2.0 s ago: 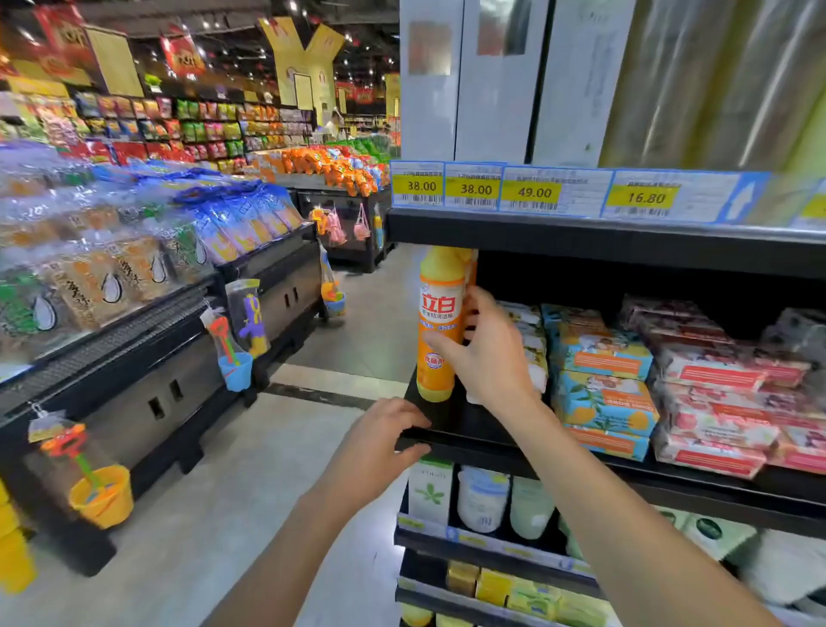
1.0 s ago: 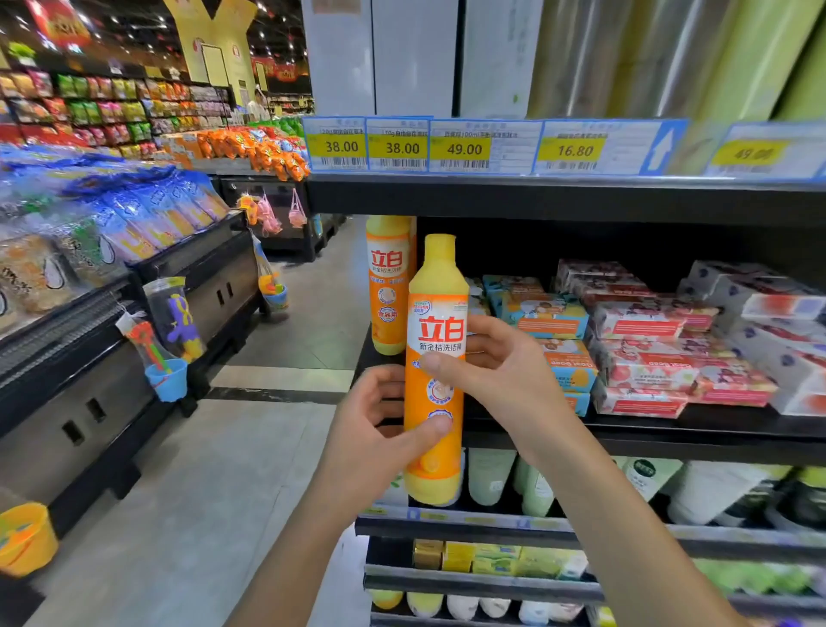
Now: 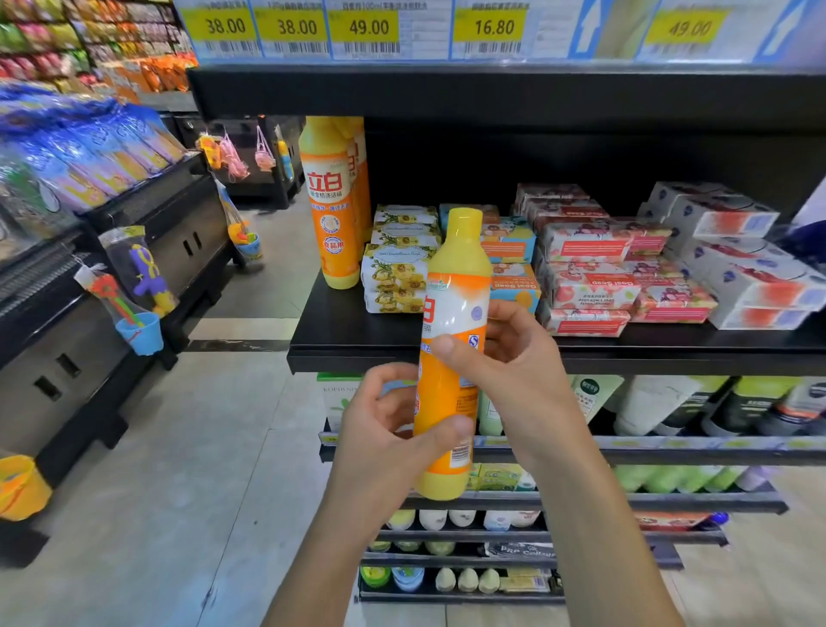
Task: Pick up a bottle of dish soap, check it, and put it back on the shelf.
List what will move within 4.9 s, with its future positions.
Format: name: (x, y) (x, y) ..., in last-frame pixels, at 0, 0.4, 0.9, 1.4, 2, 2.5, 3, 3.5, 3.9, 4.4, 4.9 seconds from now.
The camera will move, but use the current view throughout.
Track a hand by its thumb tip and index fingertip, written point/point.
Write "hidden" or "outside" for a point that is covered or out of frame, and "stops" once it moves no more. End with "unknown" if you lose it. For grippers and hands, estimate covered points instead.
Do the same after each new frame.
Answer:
yellow dish soap bottle with orange label: (453, 359) (454, 379) (467, 373) (450, 359) (467, 362) (466, 365) (454, 350) (428, 288) (427, 248) (434, 242) (437, 239)
left hand: (471, 431)/(427, 375) (447, 426)/(439, 396) (479, 430)/(449, 372) (459, 407)/(435, 365) (453, 405)/(448, 374) (470, 421)/(436, 370) (470, 392)/(439, 356) (437, 317)/(423, 298) (438, 279)/(419, 256) (443, 285)/(414, 254) (443, 311)/(414, 272)
right hand: (432, 341)/(465, 309) (467, 336)/(441, 327) (464, 344)/(470, 314) (468, 324)/(463, 298) (456, 343)/(469, 314) (471, 330)/(462, 309) (446, 330)/(458, 294) (475, 336)/(474, 316) (463, 375)/(477, 336) stops

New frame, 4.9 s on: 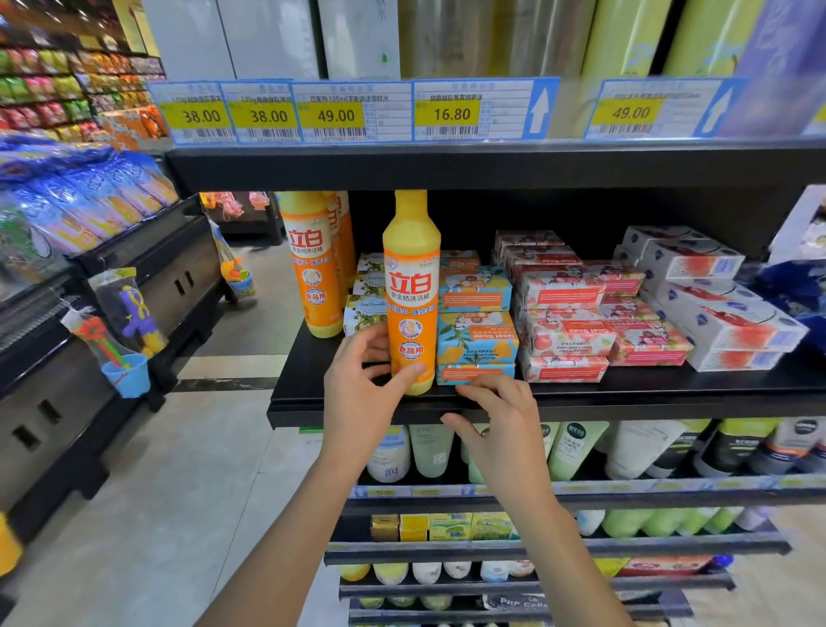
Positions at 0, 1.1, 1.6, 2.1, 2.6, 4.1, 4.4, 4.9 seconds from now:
yellow dish soap bottle with orange label: (311, 256) (304, 267) (298, 371) (365, 475) (373, 479) (508, 506) (498, 506) (421, 490)
left hand: (423, 362)/(393, 324) (321, 277)/(294, 266) (313, 379)/(287, 362) (387, 492)/(355, 459) (397, 525)/(370, 462) (525, 558)/(467, 504) (503, 548)/(477, 512) (448, 556)/(436, 499)
right hand: (447, 417)/(463, 389) (445, 418)/(460, 391) (435, 420)/(438, 395) (374, 439)/(367, 412) (366, 449)/(386, 410) (505, 459)/(472, 440) (491, 468)/(457, 456) (418, 473)/(425, 437)

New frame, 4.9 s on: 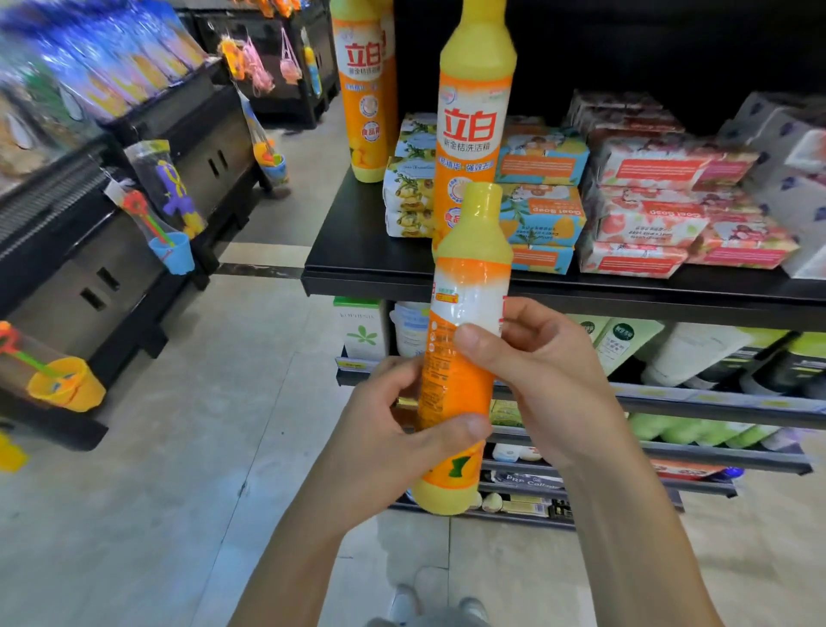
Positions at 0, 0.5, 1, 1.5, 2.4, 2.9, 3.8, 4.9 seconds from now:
yellow dish soap bottle with orange label: (463, 353) (381, 365) (355, 352) (354, 336) (319, 231) (361, 141) (386, 139) (390, 141)
left hand: (484, 420)/(473, 370) (405, 411)/(401, 366) (416, 401)/(411, 346) (404, 387)/(393, 324) (365, 278)/(351, 240) (400, 196)/(370, 157) (403, 239)/(379, 197) (378, 123)/(348, 100)
right hand: (459, 340)/(467, 310) (438, 325)/(421, 302) (389, 327)/(429, 278) (401, 307)/(409, 269) (491, 290)/(507, 261) (477, 305)/(506, 278) stops

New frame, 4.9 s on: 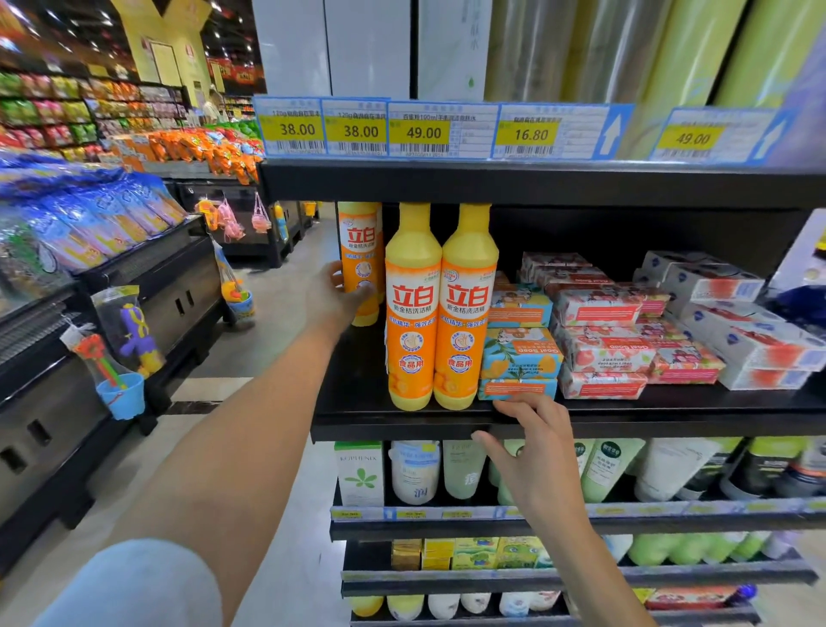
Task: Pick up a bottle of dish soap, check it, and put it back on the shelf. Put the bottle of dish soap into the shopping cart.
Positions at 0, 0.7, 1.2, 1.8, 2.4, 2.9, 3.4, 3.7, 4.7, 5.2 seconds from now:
yellow dish soap bottle with orange label: (360, 253) (323, 319) (331, 455) (395, 517) (407, 518) (410, 511) (425, 511) (427, 506) (529, 488) outside
left hand: (372, 282)/(344, 264) (330, 328)/(306, 331) (329, 479)/(329, 454) (404, 567)/(394, 521) (430, 587)/(395, 509) (408, 565)/(416, 515) (407, 549)/(426, 519) (419, 554)/(424, 523) (506, 508)/(501, 488) (763, 557)/(747, 541)
right hand: (477, 437)/(498, 408) (479, 433)/(499, 405) (477, 448)/(476, 431) (408, 483)/(392, 458) (400, 500)/(405, 455) (428, 473)/(403, 444) (429, 482)/(422, 445) (431, 470)/(436, 447) (524, 496)/(520, 463) outside

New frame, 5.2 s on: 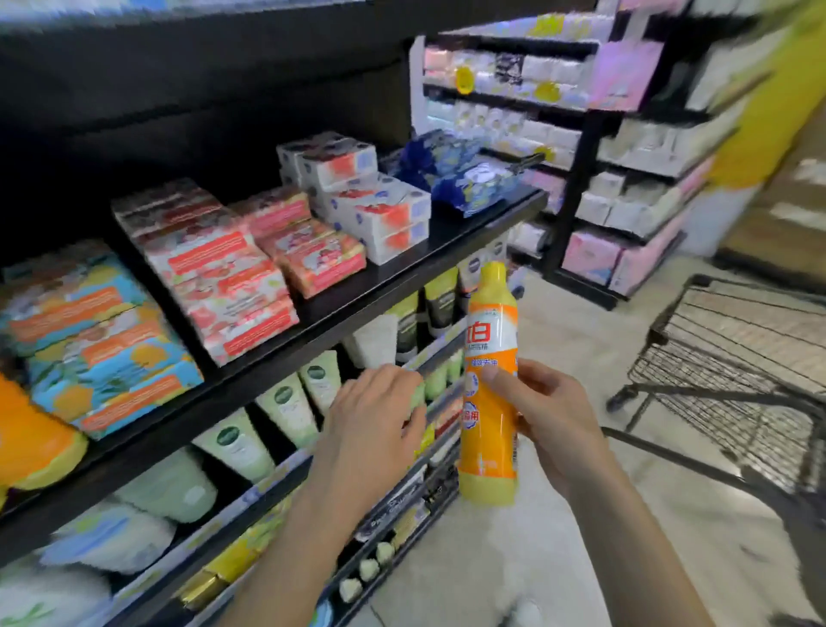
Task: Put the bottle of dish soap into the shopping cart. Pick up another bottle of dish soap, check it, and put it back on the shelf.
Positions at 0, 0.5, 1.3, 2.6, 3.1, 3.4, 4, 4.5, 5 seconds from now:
yellow dish soap bottle with orange label: (490, 385) (749, 355) (778, 291) (667, 358) (684, 342) (684, 342) (684, 342) hidden hidden
left hand: (420, 404)/(416, 392) (654, 328)/(636, 326) (692, 281)/(689, 278) (683, 309)/(677, 307) (681, 297)/(674, 296) (688, 269)/(679, 272) (638, 347)/(632, 345) outside outside
right hand: (481, 371)/(488, 363) (744, 343)/(737, 345) (778, 281)/(776, 290) (667, 355)/(672, 366) (700, 326)/(702, 329) (737, 293)/(727, 287) (669, 316)/(660, 309) (570, 521)/(568, 509) (286, 541)/(267, 534)

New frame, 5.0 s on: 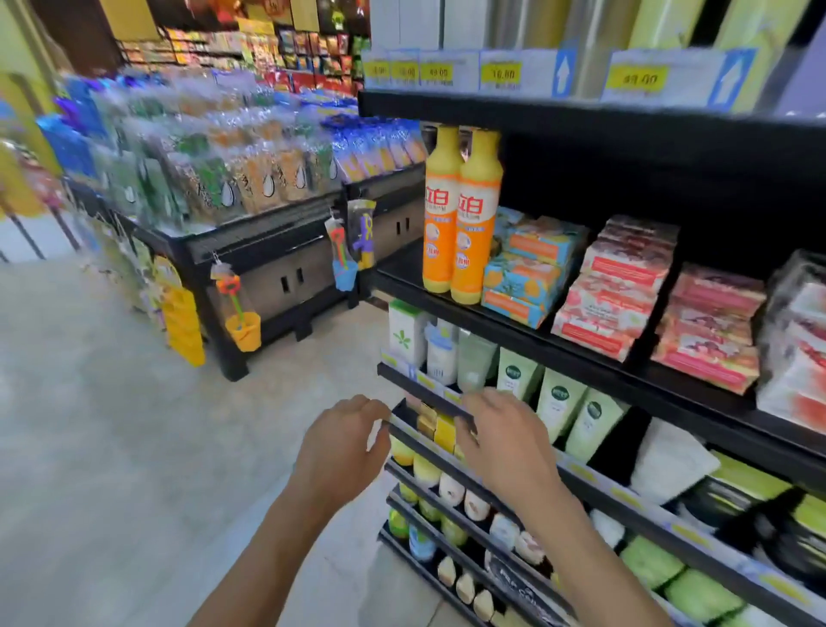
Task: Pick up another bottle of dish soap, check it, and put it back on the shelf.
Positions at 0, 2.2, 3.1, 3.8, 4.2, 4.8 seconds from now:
yellow dish soap bottle with orange label: hidden (478, 175) (342, 235) (337, 279) stops
left hand: (382, 423)/(388, 414) (475, 192)/(472, 185) (347, 248)/(363, 252) (324, 293)/(350, 289) (326, 301)/(341, 294) (340, 316)/(347, 289)
right hand: (458, 414)/(459, 405) (455, 318)/(479, 311) (445, 304)/(460, 299) (345, 277)/(357, 270) (342, 285)/(353, 272) (323, 276)/(347, 261)

